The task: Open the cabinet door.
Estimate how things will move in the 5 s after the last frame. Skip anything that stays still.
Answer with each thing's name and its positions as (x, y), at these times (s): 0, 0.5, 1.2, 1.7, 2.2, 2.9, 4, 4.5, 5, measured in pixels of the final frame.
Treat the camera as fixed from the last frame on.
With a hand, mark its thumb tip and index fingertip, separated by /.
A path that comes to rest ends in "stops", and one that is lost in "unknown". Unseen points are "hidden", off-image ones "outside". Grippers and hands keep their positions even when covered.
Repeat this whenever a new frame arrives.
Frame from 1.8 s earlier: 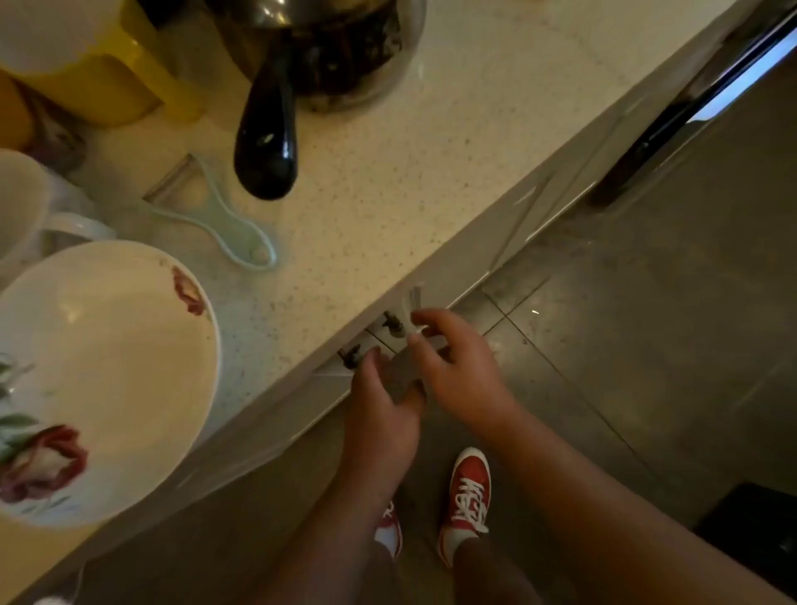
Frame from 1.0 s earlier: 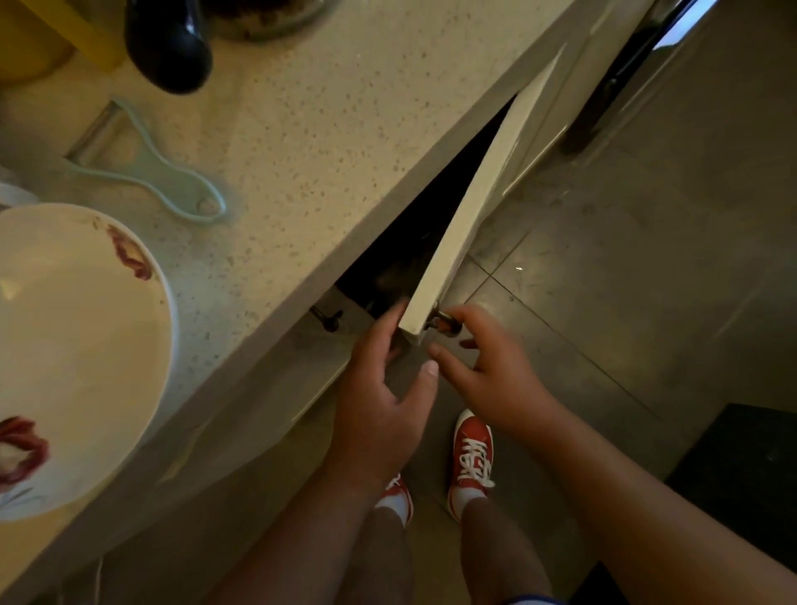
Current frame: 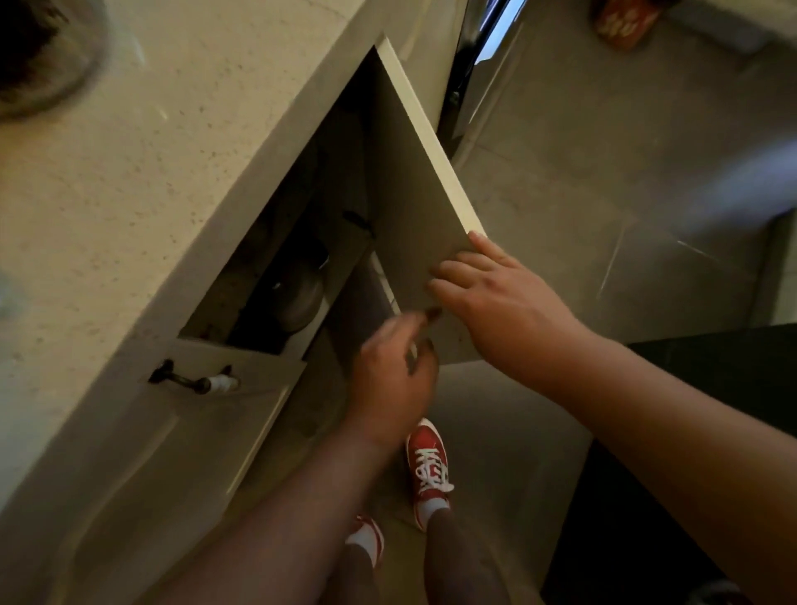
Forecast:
white cabinet door: (420, 212) (444, 207) (455, 168) stops
white cabinet door: (168, 464) (168, 464) (168, 464) (168, 464) (119, 545) (149, 566) outside outside outside
left hand: (428, 342)/(435, 308) (465, 219)/(502, 150) (526, 149)/(545, 77) (280, 310)/(275, 306) (221, 442)/(186, 403) (244, 554)/(181, 516) unknown
right hand: (466, 312)/(431, 289) (564, 243)/(560, 191) (624, 135)/(619, 95) (343, 338)/(329, 329) (196, 415)/(172, 343) (311, 456)/(273, 445) outside outside outside

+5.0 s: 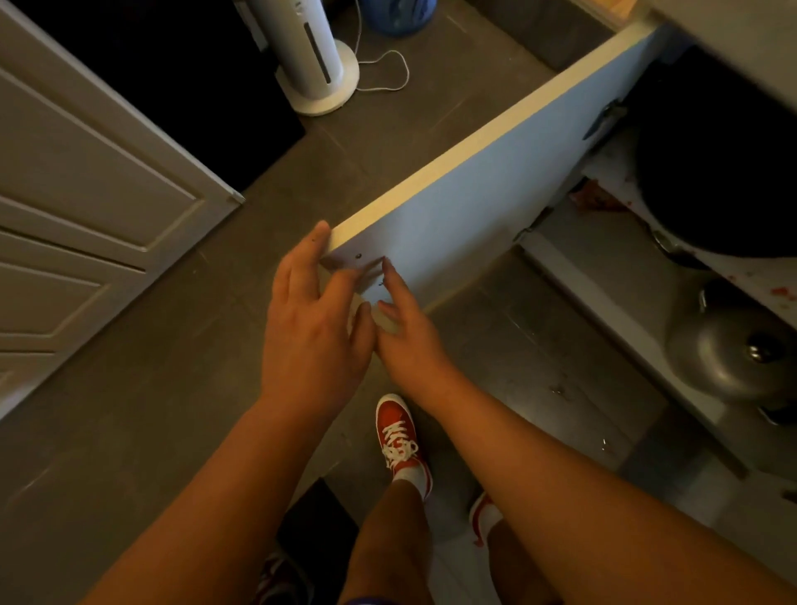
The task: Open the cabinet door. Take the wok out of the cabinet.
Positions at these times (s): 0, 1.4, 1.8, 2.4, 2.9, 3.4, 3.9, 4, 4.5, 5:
white cabinet door: (486, 200) (450, 204) (450, 204) (450, 204) (450, 204) (450, 204) (450, 204) (450, 204) hidden hidden
black wok with wooden handle: (720, 168) (696, 190) (702, 196) (717, 213) (737, 307) outside hidden hidden hidden hidden
left hand: (364, 307)/(356, 276) outside outside (749, 316)/(759, 330) (719, 472)/(732, 500) outside unknown
right hand: (356, 312)/(376, 261) outside outside (722, 381)/(731, 384) (678, 561)/(681, 567) outside unknown

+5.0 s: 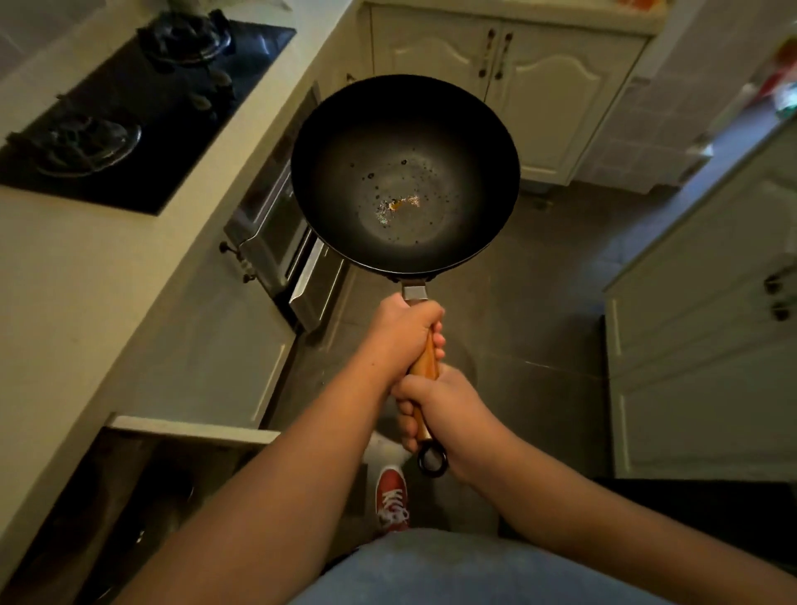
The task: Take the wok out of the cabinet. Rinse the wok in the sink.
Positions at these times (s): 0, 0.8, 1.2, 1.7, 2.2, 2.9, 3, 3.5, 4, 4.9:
black wok with wooden handle: (405, 177) (521, 19) outside outside outside outside outside outside outside outside
left hand: (440, 311)/(435, 315) (524, 127)/(525, 134) (500, 75)/(499, 80) (465, 8)/(464, 11) outside outside outside outside outside outside
right hand: (389, 396)/(394, 390) (495, 173)/(505, 165) (481, 102)/(486, 96) (437, 26)/(441, 19) outside outside outside outside outside outside

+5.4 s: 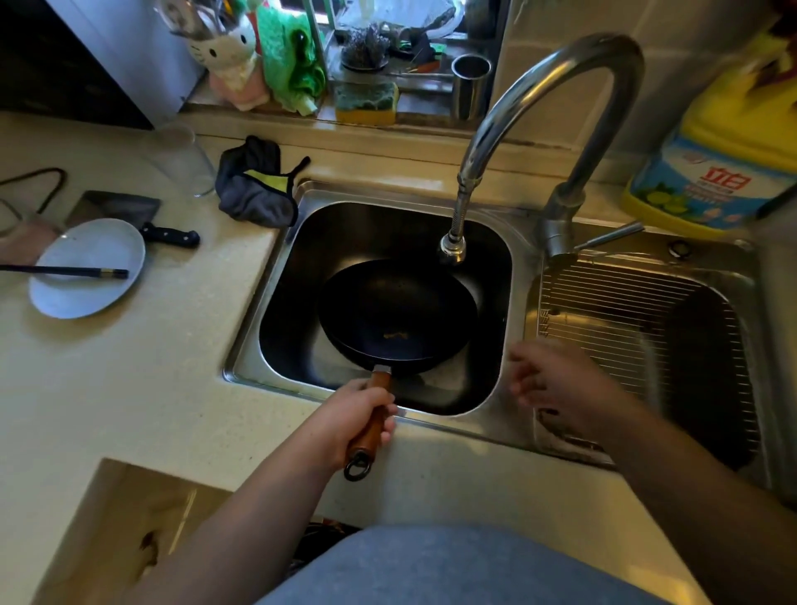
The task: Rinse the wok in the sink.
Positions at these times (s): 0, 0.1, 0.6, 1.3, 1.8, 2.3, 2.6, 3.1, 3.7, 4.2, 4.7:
black wok with wooden handle: (396, 314) (397, 315) (404, 313) (405, 316) (401, 319) (379, 322) (369, 332) (389, 312) (427, 304) (425, 282) (385, 240)
left hand: (391, 399)/(394, 394) (383, 398)/(388, 392) (365, 403)/(369, 383) (363, 405)/(363, 384) (368, 408)/(372, 403) (367, 422)/(370, 418) (384, 439)/(387, 437) (398, 391)/(399, 405) (402, 391)/(417, 384) (405, 365)/(413, 373) (374, 336)/(379, 346)
right hand: (511, 347)/(504, 362) (552, 314)/(543, 326) (617, 219)/(610, 230) (617, 234)/(613, 234) (499, 328)/(492, 339) (343, 393)/(342, 411) (357, 414)/(355, 417) (398, 453)/(398, 441) (446, 467)/(449, 458) (467, 449)/(474, 451) (448, 419)/(452, 408)

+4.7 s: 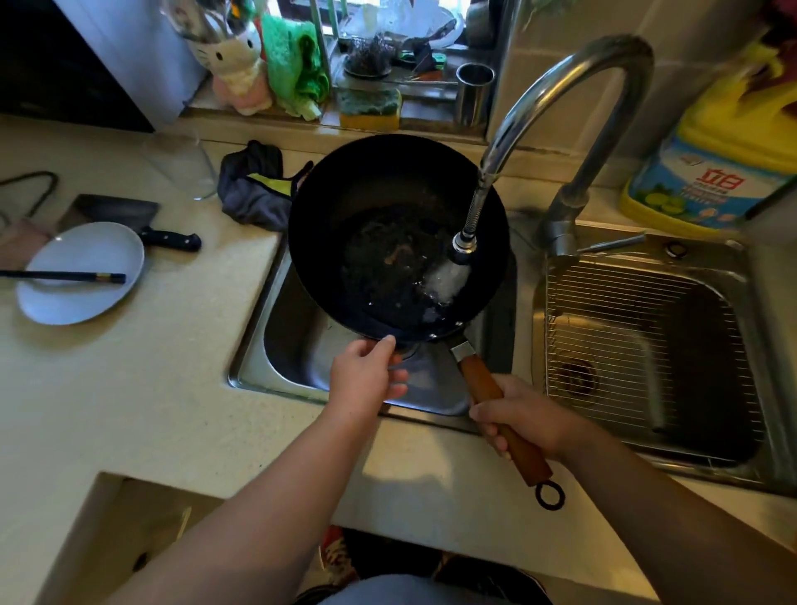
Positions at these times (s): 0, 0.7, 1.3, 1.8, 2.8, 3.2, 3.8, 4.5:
black wok with wooden handle: (398, 240) (403, 293) (420, 331) (397, 323) (387, 303) (406, 312) (418, 267) (421, 325)
left hand: (388, 337)/(393, 347) (391, 331)/(379, 364) (392, 377)/(393, 394) (408, 359)/(421, 395) (454, 341)/(451, 357) (462, 335)/(466, 351) (494, 280)/(496, 295) (482, 373)/(480, 381)
right hand: (468, 418)/(469, 408) (473, 448)/(467, 435) (445, 413)/(445, 411) (446, 363)/(448, 365) (439, 398)/(441, 394) (463, 390)/(468, 382) (497, 312)/(491, 319) (481, 432)/(476, 421)

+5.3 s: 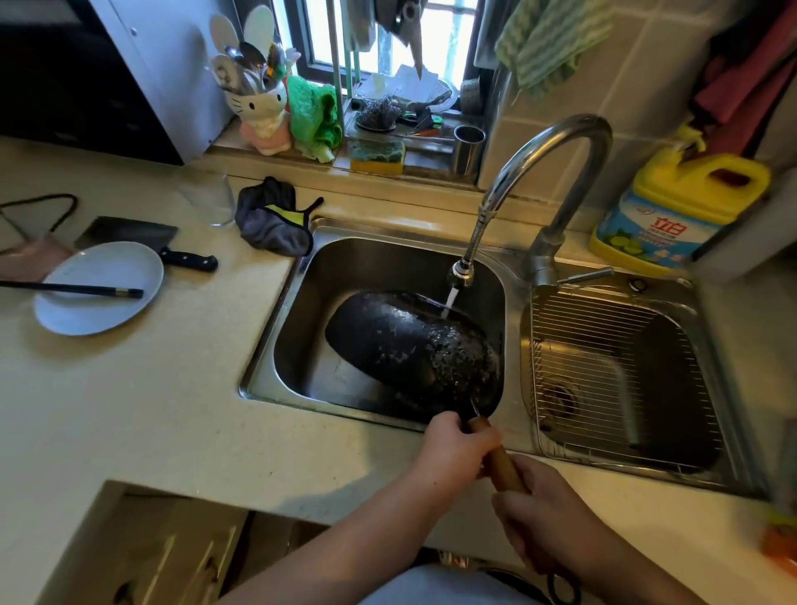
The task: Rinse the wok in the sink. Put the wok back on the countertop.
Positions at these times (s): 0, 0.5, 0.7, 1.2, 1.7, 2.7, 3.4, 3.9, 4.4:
black wok with wooden handle: (411, 349) (401, 310) (385, 321) (392, 309) (387, 312) (159, 376) outside hidden hidden
left hand: (498, 427)/(486, 425) (468, 399)/(468, 402) (447, 385)/(442, 388) (439, 393)/(431, 391) (440, 391)/(436, 390) (345, 471)/(338, 479) outside outside unknown
right hand: (496, 508)/(475, 480) (453, 438)/(449, 453) (534, 343)/(527, 366) (596, 272)/(588, 272) (587, 274)/(574, 282) outside outside outside unknown

